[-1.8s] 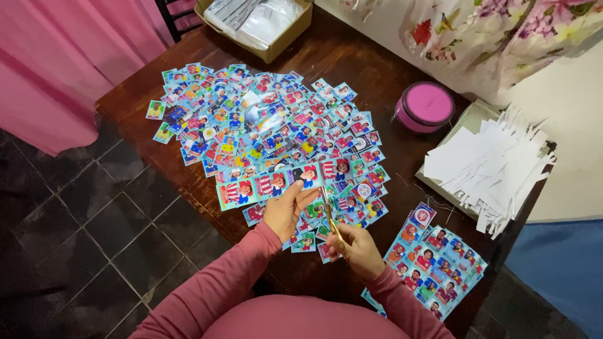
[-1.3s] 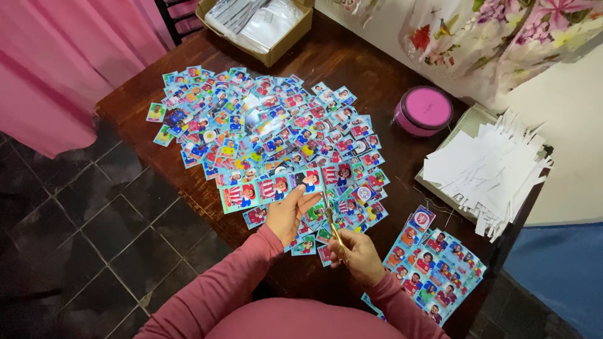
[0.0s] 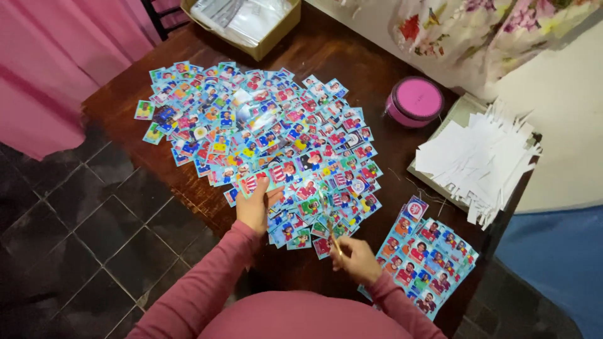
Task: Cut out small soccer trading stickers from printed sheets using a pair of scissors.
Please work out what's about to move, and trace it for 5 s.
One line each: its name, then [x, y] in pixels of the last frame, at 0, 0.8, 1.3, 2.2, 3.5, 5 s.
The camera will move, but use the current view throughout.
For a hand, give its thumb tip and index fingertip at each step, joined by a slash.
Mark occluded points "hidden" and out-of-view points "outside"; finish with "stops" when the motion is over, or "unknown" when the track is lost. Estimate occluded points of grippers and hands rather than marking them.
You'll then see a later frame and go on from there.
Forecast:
gold-handled scissors: [329, 221] [312, 222] [311, 224] [317, 212] [304, 234] [299, 221]
sticker strip with red-and-white striped players: [283, 173] [279, 195] [279, 197] [280, 195] [285, 202] [272, 200]
sticker with black-shirted player: [311, 162] [318, 180] [317, 182] [323, 179] hidden hidden
left hand: [264, 178]/[259, 180] [256, 202]/[261, 194] [257, 204]/[262, 193] [262, 196]/[265, 193] [269, 205]/[273, 195] [265, 198]/[259, 192]
right hand: [331, 248]/[333, 252] [315, 252]/[315, 255] [316, 255]/[316, 258] [318, 241]/[323, 250] [310, 265]/[316, 271] [297, 237]/[306, 245]

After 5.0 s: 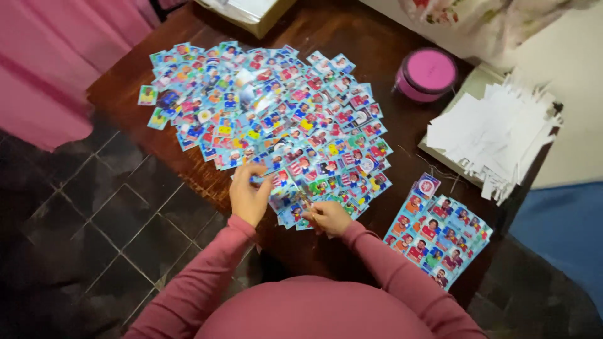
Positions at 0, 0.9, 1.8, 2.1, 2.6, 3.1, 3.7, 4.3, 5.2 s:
gold-handled scissors: [305, 200] [319, 211] [350, 201] [315, 206] [309, 216] [312, 211] [313, 210] [315, 204] [387, 192]
sticker with black-shirted player: hidden hidden [303, 153] [272, 173] [265, 184] [269, 182] [271, 182] [274, 180] [365, 149]
left hand: [271, 177]/[263, 171] [325, 182]/[325, 157] [303, 159]/[306, 151] [276, 179]/[275, 172] [271, 188]/[273, 174] [276, 186]/[276, 171] [277, 186]/[278, 171] [278, 186]/[278, 172] [362, 158]/[361, 152]
right hand: [304, 215]/[313, 223] [318, 237]/[335, 229] [353, 243]/[349, 241] [325, 255]/[322, 245] [317, 267]/[319, 250] [318, 265]/[323, 248] [320, 262]/[325, 247] [319, 260]/[327, 247] [371, 234]/[379, 235]

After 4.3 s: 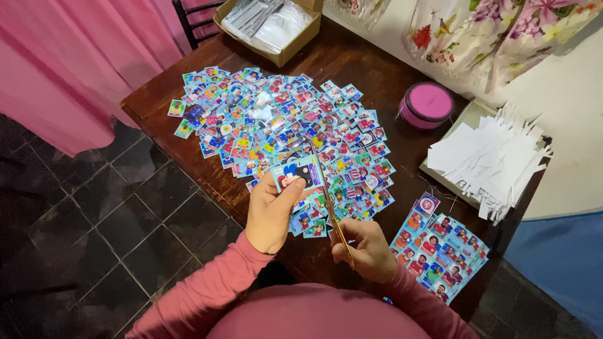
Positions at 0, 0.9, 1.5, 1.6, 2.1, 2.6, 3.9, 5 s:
gold-handled scissors: [330, 204] [393, 200] [492, 201] [488, 206] [496, 212] [468, 224] [442, 248] [471, 256]
sticker with black-shirted player: [298, 176] [375, 157] [360, 147] [332, 147] hidden hidden hidden hidden
left hand: [300, 183]/[300, 172] [373, 165]/[372, 161] [358, 153]/[362, 145] [330, 152]/[333, 138] [334, 150]/[341, 145] [318, 214]/[321, 205] [257, 256]/[259, 246] [256, 254]/[258, 245]
right hand: [333, 252]/[338, 247] [379, 236]/[386, 240] [485, 205]/[478, 221] [491, 212]/[471, 229] [468, 228]/[506, 237] [467, 243]/[482, 241] [440, 282]/[465, 260] [448, 279]/[487, 274]

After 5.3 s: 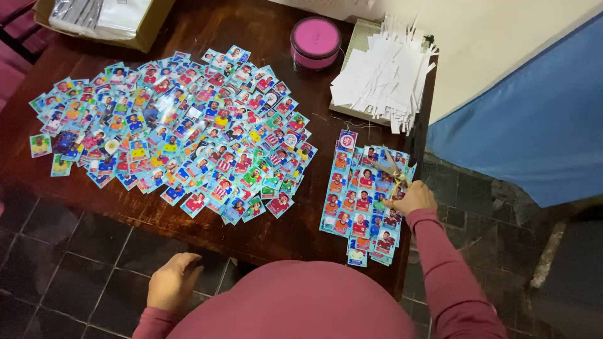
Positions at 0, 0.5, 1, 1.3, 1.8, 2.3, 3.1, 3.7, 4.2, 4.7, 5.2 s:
gold-handled scissors: [397, 176] [395, 176] [391, 177] [388, 176] [365, 131] [240, 158] [226, 197] [227, 195] [230, 194] [237, 192] [257, 187]
sticker strip with maroon-shirted players: [390, 222] [395, 222] [394, 223] [394, 222] [319, 178] [172, 192] [158, 180] [166, 179] [167, 177] [183, 174] [190, 172]
left hand: [200, 267]/[198, 257] [201, 266]/[199, 256] [202, 264]/[199, 255] [202, 264]/[200, 255] [247, 236]/[243, 227] [193, 190]/[195, 187] [174, 180]/[170, 169] [182, 180]/[179, 169] [183, 178]/[181, 168] [192, 180]/[197, 173] [184, 183]/[187, 179]
right hand: [384, 204]/[413, 192] [387, 202]/[411, 193] [385, 199]/[404, 191] [386, 200]/[401, 188] [339, 160]/[346, 154] [229, 198]/[226, 175] [237, 223]/[243, 226] [237, 223]/[249, 227] [240, 221]/[248, 225] [247, 217]/[253, 223] [260, 205]/[267, 210]

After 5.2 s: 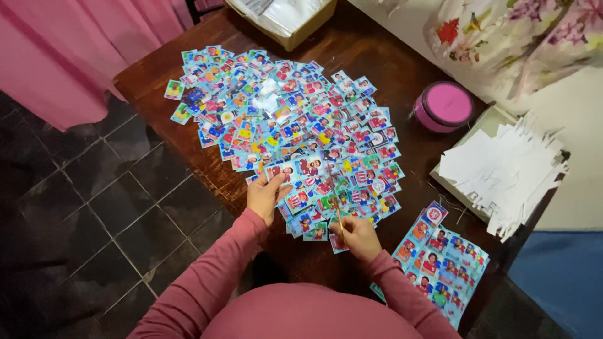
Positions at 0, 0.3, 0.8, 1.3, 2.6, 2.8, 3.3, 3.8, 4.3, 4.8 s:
gold-handled scissors: [337, 209] [317, 219] [317, 213] [316, 213] [308, 196] [346, 231] [459, 256] [439, 219] [467, 219] [454, 173]
sticker strip with maroon-shirted players: [296, 170] [296, 169] [302, 173] [302, 174] [253, 156] [254, 153] hidden hidden hidden hidden
sticker strip with blue and green designs: hidden hidden hidden hidden hidden hidden [457, 272] [445, 268] [444, 270] [345, 189]
left hand: [281, 175]/[284, 172] [281, 175]/[284, 169] [286, 181]/[290, 176] [287, 181]/[290, 175] [257, 155]/[258, 158] [259, 152]/[261, 155] [260, 202]/[257, 198] [229, 220]/[226, 212] [242, 217]/[240, 211] [347, 246]/[354, 234]
right hand: [332, 227]/[336, 234] [320, 248]/[325, 255] [319, 239]/[321, 248] [319, 240]/[321, 248] [303, 207]/[309, 216] [340, 244]/[348, 249] [445, 277]/[466, 265] [445, 250]/[462, 229] [468, 236]/[478, 228] [406, 190]/[420, 194]

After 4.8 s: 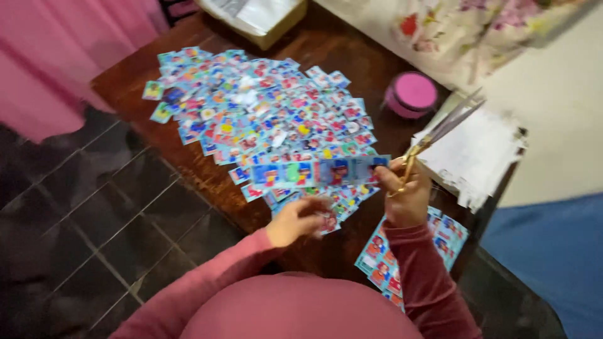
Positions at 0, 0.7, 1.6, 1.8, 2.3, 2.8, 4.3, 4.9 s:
gold-handled scissors: [418, 148] [304, 211] [304, 205] stops
sticker strip with blue and green designs: [320, 172] [249, 180] [256, 179] [257, 179] [258, 180] [260, 180] [257, 175] [261, 179]
left hand: [326, 227]/[332, 216] [274, 173]/[273, 166] [282, 175]/[282, 171] [283, 175]/[280, 170] [284, 177]/[280, 169] [285, 177]/[282, 171] [270, 177]/[274, 177] [276, 180]/[282, 183]
right hand: [377, 168]/[390, 171] [306, 239]/[309, 245] [307, 229]/[308, 237] [308, 229]/[308, 236] [307, 230]/[310, 238] [306, 233]/[307, 237] stops

